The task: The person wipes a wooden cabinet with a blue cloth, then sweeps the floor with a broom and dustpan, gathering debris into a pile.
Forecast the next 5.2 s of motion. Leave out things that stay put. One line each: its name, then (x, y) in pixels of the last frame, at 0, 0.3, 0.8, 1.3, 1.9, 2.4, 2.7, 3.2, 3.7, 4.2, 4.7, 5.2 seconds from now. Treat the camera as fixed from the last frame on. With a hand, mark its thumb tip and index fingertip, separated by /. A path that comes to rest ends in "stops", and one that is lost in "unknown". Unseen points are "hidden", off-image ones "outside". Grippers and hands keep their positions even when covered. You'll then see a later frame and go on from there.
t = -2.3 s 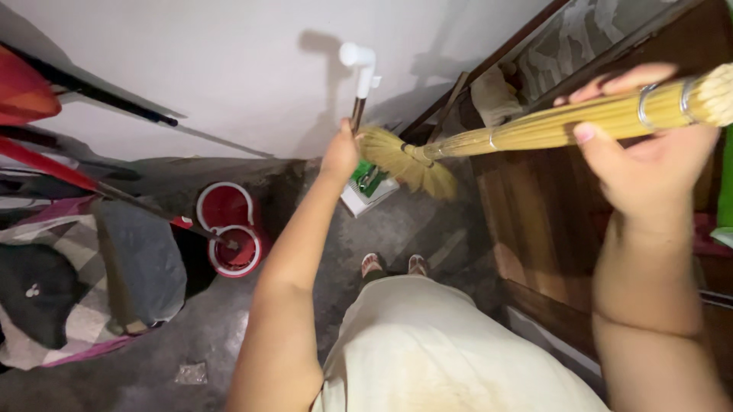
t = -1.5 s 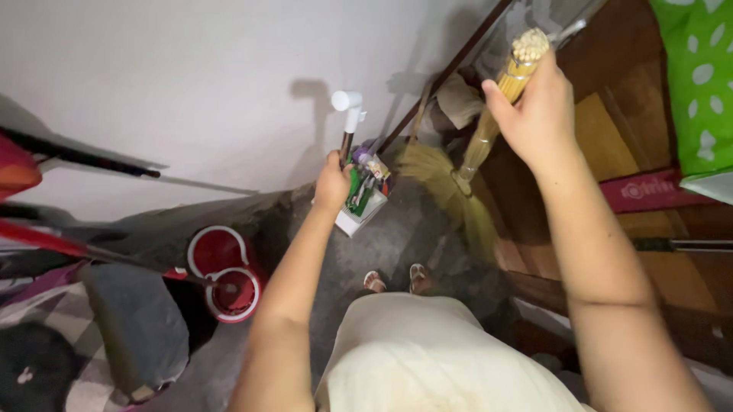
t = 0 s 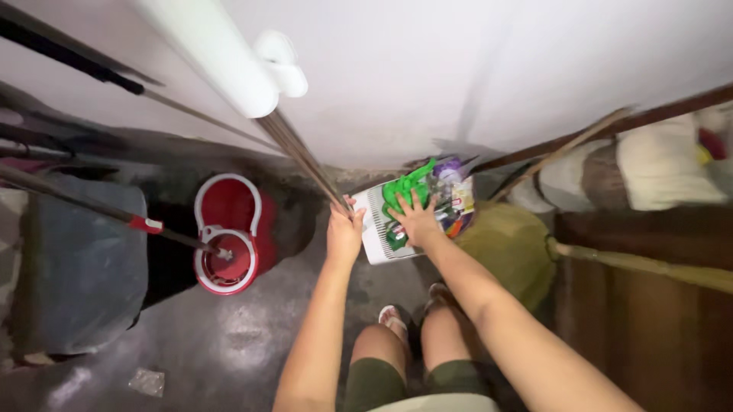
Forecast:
yellow straw broom: (584, 255) (584, 255) (584, 255) (584, 255) (584, 255) (577, 258) (547, 276) (502, 310) (418, 317) (360, 190) (355, 275) (382, 267)
white long-handled dustpan: (387, 223) (385, 224) (369, 224) (350, 236) (356, 231) (370, 245) (369, 289) (304, 391) outside outside outside outside
crumpled green plastic bag: (408, 189) (410, 192) (449, 184) (436, 196) (444, 187) stops
green and silver foil package: (400, 236) (404, 228) (416, 212) (424, 224) stops
left hand: (362, 212)/(346, 200) (359, 234)/(357, 228) (336, 227)/(330, 222) (329, 245)/(322, 241) (331, 249)/(323, 248) (345, 300)/(347, 306) (357, 358)/(355, 363) outside outside outside outside outside
right hand: (410, 248)/(389, 210) (410, 224)/(401, 216) (430, 207)/(425, 201) (423, 207)/(420, 200) (467, 235)/(478, 215) (698, 294)/(699, 275) (611, 395)/(612, 392) outside outside (396, 360)/(387, 314) (366, 390)/(358, 351) (360, 409)/(358, 382)

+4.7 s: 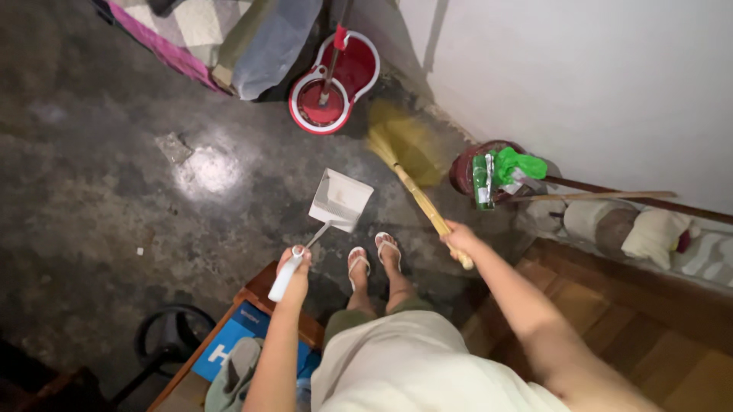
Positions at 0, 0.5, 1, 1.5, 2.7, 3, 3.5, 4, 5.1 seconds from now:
yellow straw broom: (407, 180) (433, 187) (296, 182) (234, 189) (139, 175) (97, 227) (71, 277) (151, 179) (169, 164)
white long-handled dustpan: (340, 200) (300, 225) (153, 266) outside outside outside outside outside outside
left hand: (309, 255)/(307, 253) (272, 285)/(270, 286) (173, 349)/(170, 348) outside outside outside outside outside outside
right hand: (438, 237)/(439, 217) (432, 243)/(433, 232) (277, 206)/(282, 214) (209, 245)/(211, 237) (46, 205)/(56, 205) outside/(3, 236) outside (29, 194)/(45, 199) (125, 210)/(118, 186)

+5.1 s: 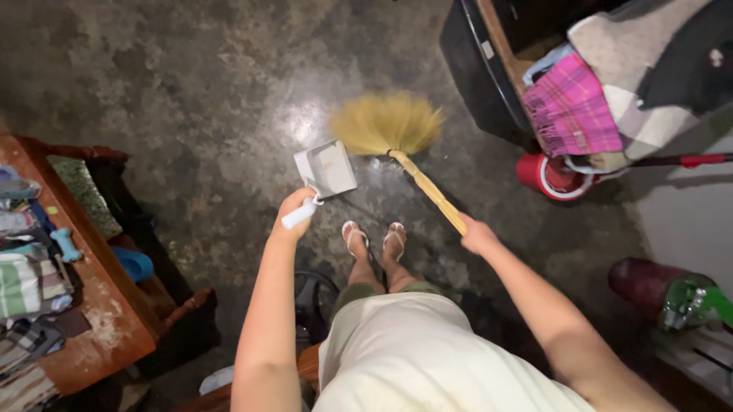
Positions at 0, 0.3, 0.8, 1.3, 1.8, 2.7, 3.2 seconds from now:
yellow straw broom: (404, 162) (477, 159) (395, 187) (344, 201) (419, 106) (392, 163) (395, 199)
white long-handled dustpan: (326, 168) (328, 180) (317, 184) (300, 200) (311, 225) (329, 246) (337, 265)
small clear plastic wrapper: (387, 152) (387, 152) (387, 152) (356, 173) (325, 194) (339, 215) (352, 233)
left hand: (312, 201)/(317, 199) (317, 205)/(321, 204) (316, 207)/(318, 202) (303, 205)/(306, 200) (309, 246)/(309, 244) (329, 265)/(329, 265) (346, 282)/(346, 282)
right hand: (466, 238)/(459, 209) (511, 282)/(514, 243) (406, 254)/(405, 231) (431, 286)/(423, 251) (501, 182)/(498, 166) (517, 203)/(491, 172) (469, 223)/(445, 200)

